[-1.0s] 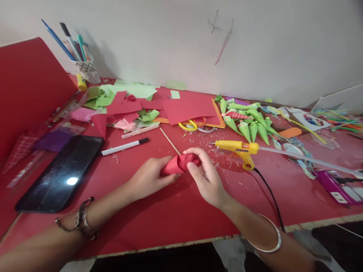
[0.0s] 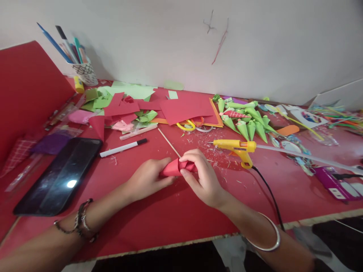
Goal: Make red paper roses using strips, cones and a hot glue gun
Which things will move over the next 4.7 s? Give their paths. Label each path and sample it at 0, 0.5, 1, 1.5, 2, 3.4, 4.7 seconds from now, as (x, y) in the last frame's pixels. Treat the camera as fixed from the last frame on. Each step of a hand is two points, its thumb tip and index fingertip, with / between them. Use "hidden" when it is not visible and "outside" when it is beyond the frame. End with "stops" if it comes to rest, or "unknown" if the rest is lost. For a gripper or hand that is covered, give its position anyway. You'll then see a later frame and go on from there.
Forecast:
red paper cone: (172, 168) (172, 171) (169, 171) (170, 173) (168, 175) (164, 171) (168, 185)
rolled red paper rose: (186, 165) (185, 169) (185, 165) (185, 168) (184, 169) (177, 172) (179, 192)
left hand: (172, 176)/(170, 176) (172, 178)/(171, 178) (175, 181)/(167, 185) (170, 185)/(163, 184) (168, 186)/(164, 187) (172, 174)/(167, 169) (166, 180)/(169, 180)
right hand: (185, 170)/(180, 162) (185, 173)/(179, 166) (195, 161)/(185, 150) (194, 163)/(185, 160) (192, 164)/(182, 162) (186, 177)/(183, 168) (179, 185)/(179, 181)

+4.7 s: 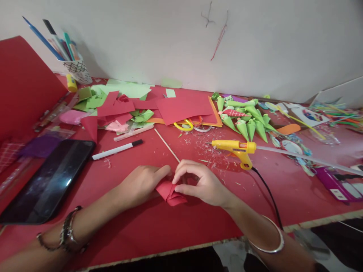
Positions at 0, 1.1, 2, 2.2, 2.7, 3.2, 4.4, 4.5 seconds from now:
red paper cone: (164, 189) (164, 189) (161, 182) (160, 180) (164, 195) (168, 188) (168, 202) (169, 202)
rolled red paper rose: (175, 196) (175, 197) (174, 185) (169, 183) (164, 187) (169, 181) (168, 193) (168, 194)
left hand: (162, 183)/(165, 184) (160, 183)/(165, 183) (171, 190)/(169, 180) (170, 190)/(170, 179) (174, 189)/(179, 184) (177, 186)/(179, 183) (172, 196)/(177, 195) (171, 197)/(176, 199)
right hand: (175, 190)/(174, 186) (175, 189)/(174, 187) (184, 186)/(174, 168) (176, 214)/(169, 168) (169, 194)/(166, 177) (170, 191)/(166, 175) (170, 219)/(161, 184) (170, 216)/(163, 186)

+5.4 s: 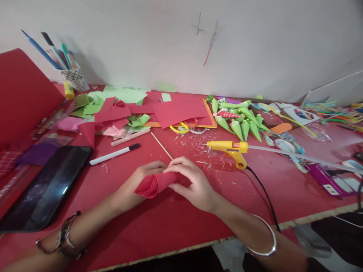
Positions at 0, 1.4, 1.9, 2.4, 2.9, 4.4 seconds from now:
red paper cone: (162, 181) (165, 175) (165, 178) (169, 183) (168, 185) (173, 184)
rolled red paper rose: (146, 188) (148, 168) (152, 173) (156, 176) (160, 180) (170, 189)
left hand: (168, 182)/(172, 184) (160, 180)/(160, 145) (163, 188)/(164, 151) (165, 192)/(171, 174) (169, 195)/(174, 164) (174, 198)/(181, 178)
right hand: (170, 185)/(164, 174) (169, 185)/(164, 194) (166, 188)/(156, 178) (163, 198)/(155, 180) (164, 191)/(156, 176) (166, 200)/(166, 186)

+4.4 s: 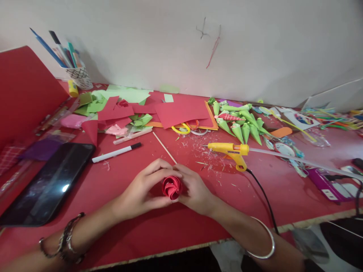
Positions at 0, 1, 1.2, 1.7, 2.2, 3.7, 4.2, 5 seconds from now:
red paper cone: (175, 184) (168, 189) (167, 188) (166, 188) (168, 194) (177, 169) (187, 169) (165, 179)
rolled red paper rose: (171, 188) (165, 196) (165, 195) (163, 194) (165, 201) (169, 175) (182, 171) (154, 175)
left hand: (175, 197)/(182, 177) (175, 210)/(178, 188) (174, 210)/(175, 194) (178, 207)/(185, 181) (176, 207)/(180, 201) (161, 175)/(164, 173) (142, 152)/(142, 157) (169, 192)/(173, 161)
right hand: (168, 198)/(167, 186) (163, 202)/(160, 188) (164, 204)/(161, 197) (163, 200)/(159, 182) (163, 202)/(162, 191) (184, 167)/(176, 162) (182, 169)/(178, 166) (167, 188)/(166, 187)

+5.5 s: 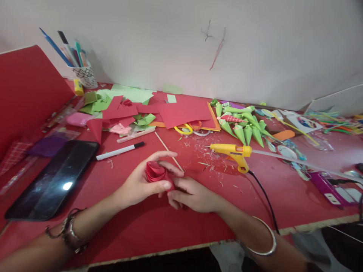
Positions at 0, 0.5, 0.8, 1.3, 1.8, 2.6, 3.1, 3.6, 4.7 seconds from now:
red paper cone: (166, 180) (166, 177) (160, 184) (159, 186) (166, 184) (163, 178) (162, 180) (160, 179) (158, 181)
rolled red paper rose: (155, 172) (159, 166) (161, 177) (153, 186) (172, 185) (177, 176) (173, 179) (173, 178) (168, 180)
left hand: (172, 184)/(176, 156) (172, 179)/(174, 149) (178, 190)/(172, 182) (171, 187)/(168, 184) (173, 188)/(176, 158) (170, 182)/(169, 176) (175, 185)/(170, 178) (172, 185)/(172, 179) (171, 182)/(170, 177)
right hand: (167, 193)/(163, 201) (166, 191)/(161, 196) (163, 195)/(160, 188) (167, 190)/(162, 175) (165, 201)/(166, 174) (173, 184)/(169, 166) (176, 182)/(166, 169) (180, 180)/(174, 169) (178, 182)/(174, 178)

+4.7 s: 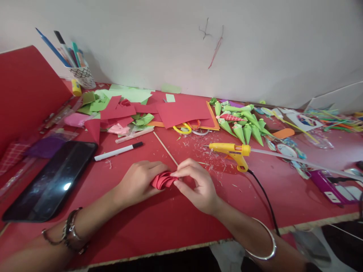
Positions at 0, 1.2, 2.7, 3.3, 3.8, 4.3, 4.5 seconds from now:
red paper cone: (157, 181) (164, 177) (168, 181) (170, 181) (171, 181) (179, 171) (180, 170)
rolled red paper rose: (167, 181) (167, 176) (171, 182) (172, 182) (174, 183) (187, 163) (188, 160)
left hand: (169, 182)/(169, 177) (169, 177)/(174, 161) (173, 183)/(175, 178) (173, 184)/(173, 181) (170, 180)/(177, 173) (174, 183)/(175, 183) (175, 186)/(171, 191)
right hand: (176, 182)/(172, 178) (172, 181)/(173, 157) (170, 190)/(169, 170) (170, 190)/(164, 172) (172, 188)/(168, 172) (180, 173)/(185, 170) (183, 169)/(185, 167)

